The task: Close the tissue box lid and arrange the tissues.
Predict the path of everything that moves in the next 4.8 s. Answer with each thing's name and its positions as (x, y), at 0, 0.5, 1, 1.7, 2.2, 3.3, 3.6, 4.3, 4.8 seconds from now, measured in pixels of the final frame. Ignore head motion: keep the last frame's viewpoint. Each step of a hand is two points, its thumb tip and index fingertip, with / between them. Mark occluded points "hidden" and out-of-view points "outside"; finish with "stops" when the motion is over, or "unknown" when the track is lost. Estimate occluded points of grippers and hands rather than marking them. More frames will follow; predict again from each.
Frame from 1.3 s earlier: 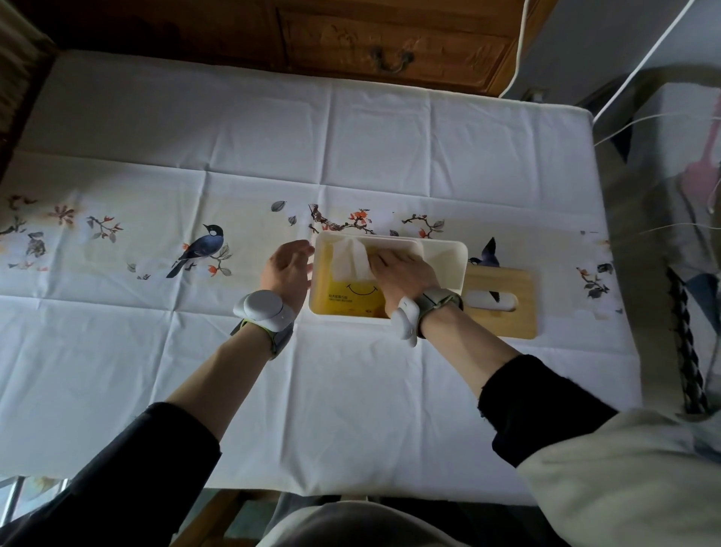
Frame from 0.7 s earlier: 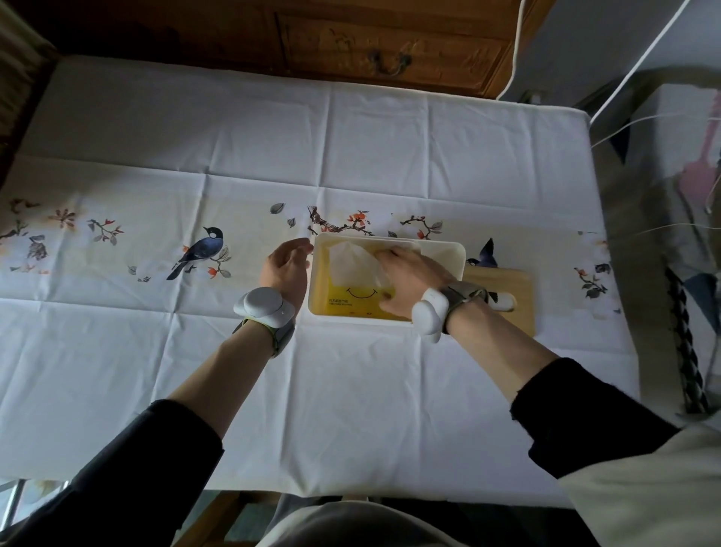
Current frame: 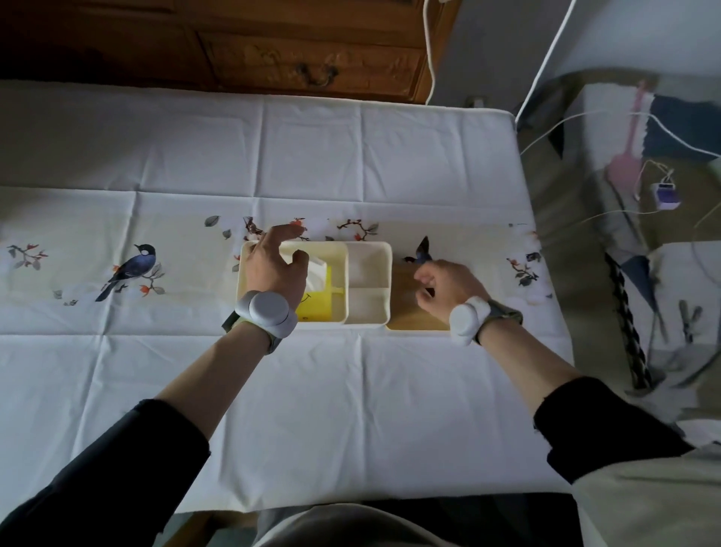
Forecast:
wooden slotted lid: (426, 297) (428, 300) (436, 294) (318, 234) (286, 273) stops
left hand: (294, 254)/(305, 227) (283, 265)/(295, 242) (264, 281)/(257, 253) (220, 280)/(235, 264) (228, 273)/(230, 261) (245, 296)/(237, 268) (246, 296)/(240, 257) (242, 295)/(240, 258) (242, 291)/(240, 258)
right hand: (418, 294)/(415, 279) (428, 337)/(421, 307) (423, 326)/(426, 297) (314, 285)/(303, 247) (280, 315)/(270, 281) (281, 320)/(274, 289) (274, 320)/(277, 292) (268, 296)/(285, 287) (260, 287)/(269, 287)

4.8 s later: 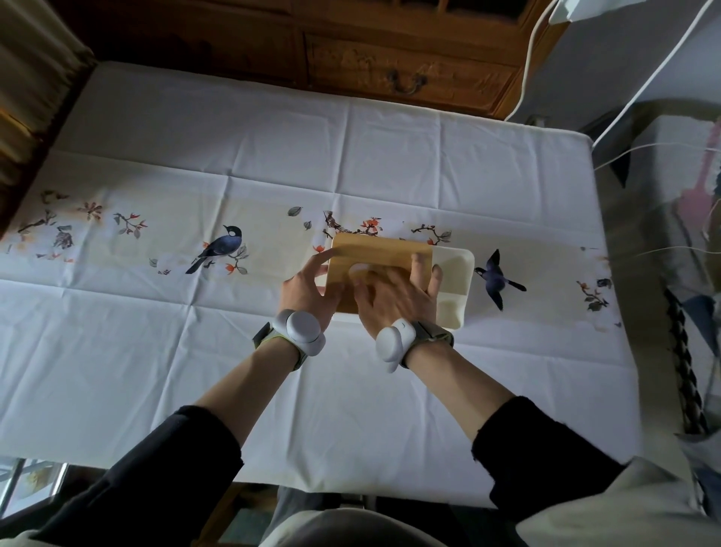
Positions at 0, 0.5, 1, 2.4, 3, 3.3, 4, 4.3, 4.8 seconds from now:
white tissue sheet: (360, 272) (360, 272) (360, 272) (373, 272) (374, 273) (376, 276) (376, 274) (375, 272) (376, 266)
left hand: (338, 281)/(339, 250) (338, 285)/(338, 249) (339, 283)/(339, 249) (374, 273)/(372, 265) (372, 271)/(369, 273) (370, 277)/(365, 277) (373, 283)/(366, 262) (357, 270)/(365, 262) (356, 257)/(360, 252)
right hand: (359, 279)/(359, 280) (360, 281)/(366, 286) (360, 286)/(370, 294) (391, 313)/(380, 286) (389, 315)/(381, 287) (395, 304)/(392, 283) (405, 271)/(404, 274) (406, 267)/(404, 271) (408, 264)/(409, 264)

